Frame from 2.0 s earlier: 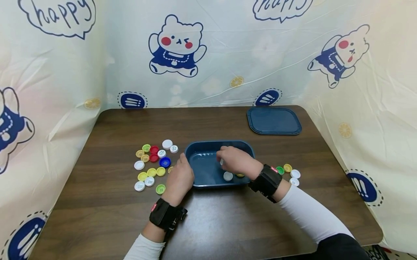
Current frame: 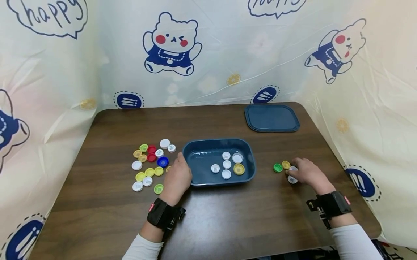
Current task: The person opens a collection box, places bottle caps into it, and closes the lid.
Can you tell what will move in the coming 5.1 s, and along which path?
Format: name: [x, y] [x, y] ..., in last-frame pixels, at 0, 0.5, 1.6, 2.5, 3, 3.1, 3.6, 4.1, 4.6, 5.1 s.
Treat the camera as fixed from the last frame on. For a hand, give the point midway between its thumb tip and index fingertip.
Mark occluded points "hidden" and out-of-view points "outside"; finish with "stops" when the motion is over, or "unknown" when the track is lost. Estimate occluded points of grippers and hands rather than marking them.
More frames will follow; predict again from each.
white bottle cap: [293, 170] [293, 169] [236, 148] [216, 161] stops
gold bottle cap: [285, 165] [285, 165] [285, 165] [285, 165] [285, 165] [285, 165] [285, 165] [286, 165] [286, 164] [274, 150]
right hand: [284, 169] [286, 169] [228, 150] [211, 153] [243, 144] [250, 145] [278, 158] [278, 166] [279, 166] [265, 152]

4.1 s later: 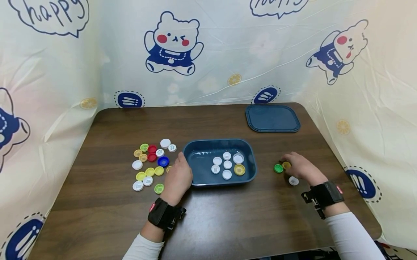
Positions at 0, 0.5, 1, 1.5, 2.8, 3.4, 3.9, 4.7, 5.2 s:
gold bottle cap: [287, 165] [287, 164] [275, 150] [236, 144] [209, 161] stops
white bottle cap: [294, 181] [294, 181] [294, 181] hidden hidden [293, 179] [292, 179] [261, 153] [219, 157]
right hand: [279, 167] [280, 167] [266, 152] [227, 148] [255, 147] [284, 178] [285, 180] [253, 155] [211, 160]

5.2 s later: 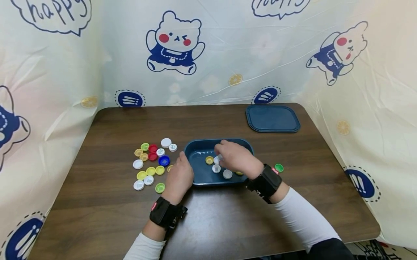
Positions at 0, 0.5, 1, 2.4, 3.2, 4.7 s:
white bottle cap: [220, 157] [206, 166] [202, 173] stops
green bottle cap: [279, 168] [279, 168] [279, 168] [274, 158] [211, 150] [199, 165]
right hand: [212, 159] [197, 167] [213, 158] [265, 162] [202, 153] [228, 149]

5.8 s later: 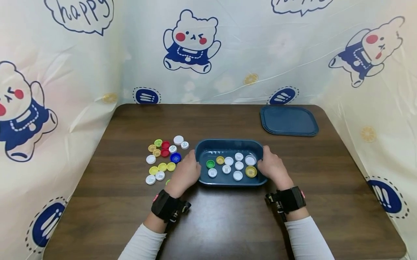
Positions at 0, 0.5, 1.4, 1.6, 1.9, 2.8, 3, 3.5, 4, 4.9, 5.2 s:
lime green bottle cap: [158, 142] hidden hidden hidden [186, 133] [210, 157] [214, 157] stops
large white bottle cap: [179, 140] [179, 140] [179, 140] [179, 140] [179, 140] [179, 140] [179, 140] [180, 140] [181, 140] [218, 162] [217, 166]
left hand: [191, 157] [155, 138] [155, 145] [158, 140] [179, 136] [206, 153] [193, 136] [175, 141] [177, 142] [214, 165] [213, 169]

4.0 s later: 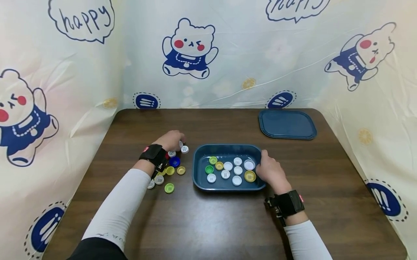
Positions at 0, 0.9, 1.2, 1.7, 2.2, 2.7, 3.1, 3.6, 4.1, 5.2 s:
large white bottle cap: [180, 144] [216, 165] [215, 169] stops
gold bottle cap: [151, 152] [151, 152] [151, 152] [151, 152] [151, 152] [151, 152] [150, 152] [174, 142] [221, 160] [226, 167]
left hand: [176, 146] [212, 168] [212, 173] [209, 162] [161, 144] [147, 153] [147, 156] [171, 147] [216, 164] [217, 163]

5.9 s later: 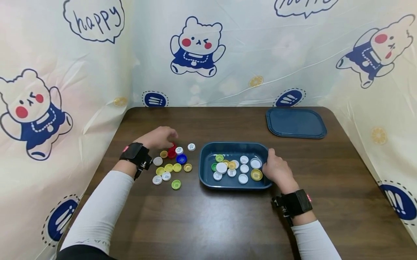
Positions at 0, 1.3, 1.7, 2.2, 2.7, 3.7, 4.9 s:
red bottle cap: [173, 147] [194, 140] [227, 161] [228, 181] stops
white printed bottle cap: [192, 147] [192, 147] [192, 147] [192, 147] [192, 147] [207, 139] [236, 182]
left hand: [169, 142] [191, 145] [221, 166] [226, 181] [196, 141] [203, 144] [216, 157]

